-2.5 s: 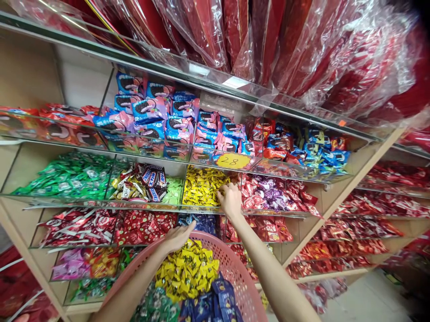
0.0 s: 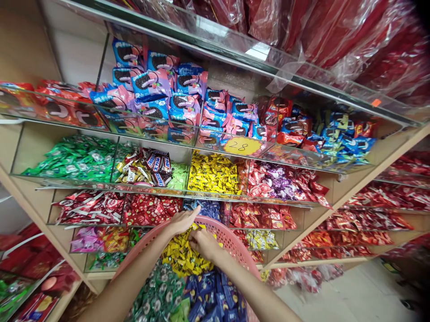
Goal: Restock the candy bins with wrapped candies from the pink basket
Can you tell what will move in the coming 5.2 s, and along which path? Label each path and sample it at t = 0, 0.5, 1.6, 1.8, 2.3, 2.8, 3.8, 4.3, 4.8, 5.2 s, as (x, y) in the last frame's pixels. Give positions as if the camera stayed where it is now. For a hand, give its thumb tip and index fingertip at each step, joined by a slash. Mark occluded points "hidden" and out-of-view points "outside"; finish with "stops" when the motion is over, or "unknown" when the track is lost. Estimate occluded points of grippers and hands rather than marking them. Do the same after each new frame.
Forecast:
yellow wrapped candy: hidden hidden hidden (219, 180) (228, 186) (205, 232) hidden hidden hidden hidden

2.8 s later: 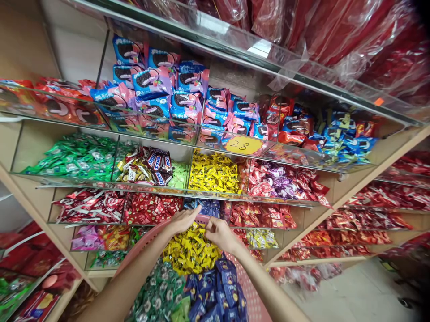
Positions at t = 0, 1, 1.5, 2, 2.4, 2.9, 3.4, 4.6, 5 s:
right hand: (209, 234)/(210, 233) (199, 237)/(196, 238) (201, 230)/(198, 233) (205, 229)/(204, 234) (205, 230)/(202, 235) (205, 231)/(202, 235) (207, 205)/(207, 208) (211, 183)/(210, 186) (215, 174)/(214, 179)

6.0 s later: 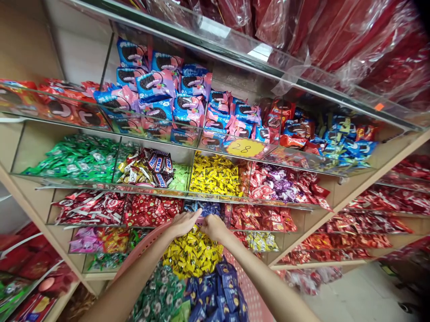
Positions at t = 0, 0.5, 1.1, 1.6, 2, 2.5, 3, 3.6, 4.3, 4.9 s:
right hand: (205, 227)/(205, 226) (201, 228)/(204, 224) (201, 221)/(203, 224) (217, 178)/(213, 174) (215, 179)/(211, 177) (216, 177)/(216, 177) (205, 232)/(200, 232) (186, 243)/(181, 247) (183, 242)/(176, 240) (211, 191)/(209, 191)

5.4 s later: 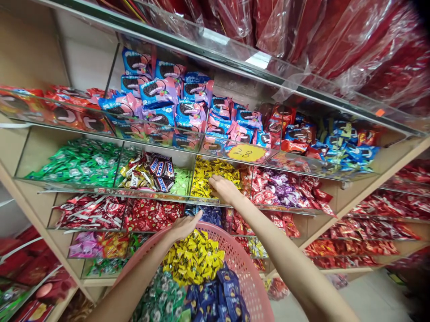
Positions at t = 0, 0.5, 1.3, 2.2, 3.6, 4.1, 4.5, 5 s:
right hand: (212, 192)/(211, 187) (211, 189)/(210, 187) (209, 182)/(209, 183) (198, 242)/(198, 246) (205, 222)/(207, 223) (209, 183)/(210, 180) (211, 183)/(211, 181) (213, 183)/(211, 183)

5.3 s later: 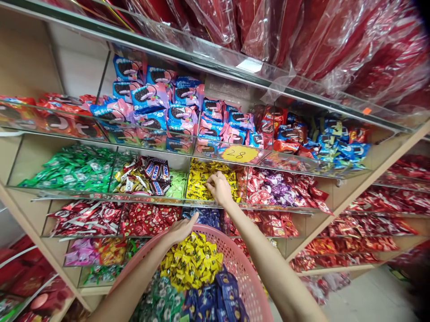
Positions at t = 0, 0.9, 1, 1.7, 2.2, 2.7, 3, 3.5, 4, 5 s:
yellow wrapped candy: (210, 183) (202, 224) (201, 227) (201, 236) hidden hidden hidden hidden hidden hidden
right hand: (209, 184)/(208, 184) (209, 224)/(209, 226) (207, 227)/(207, 228) (196, 234)/(196, 236) (206, 232)/(204, 233) (207, 225)/(206, 231) (204, 192)/(204, 192) (194, 195)/(193, 193) (206, 187)/(205, 187) (220, 240)/(217, 241)

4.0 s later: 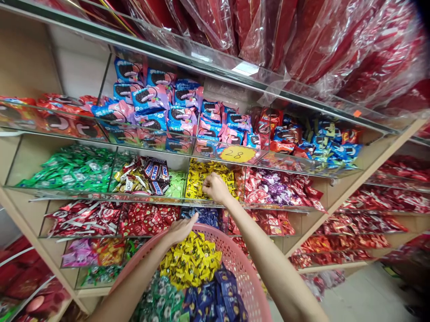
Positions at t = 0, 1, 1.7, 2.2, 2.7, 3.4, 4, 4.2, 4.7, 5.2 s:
yellow wrapped candy: hidden hidden hidden hidden hidden (221, 179) (203, 233) stops
right hand: (204, 186)/(204, 187) (219, 238)/(215, 240) (216, 235)/(214, 236) (219, 203)/(218, 205) (215, 185)/(214, 184) (221, 179)/(220, 180) (210, 231)/(208, 234) (209, 235)/(208, 237) stops

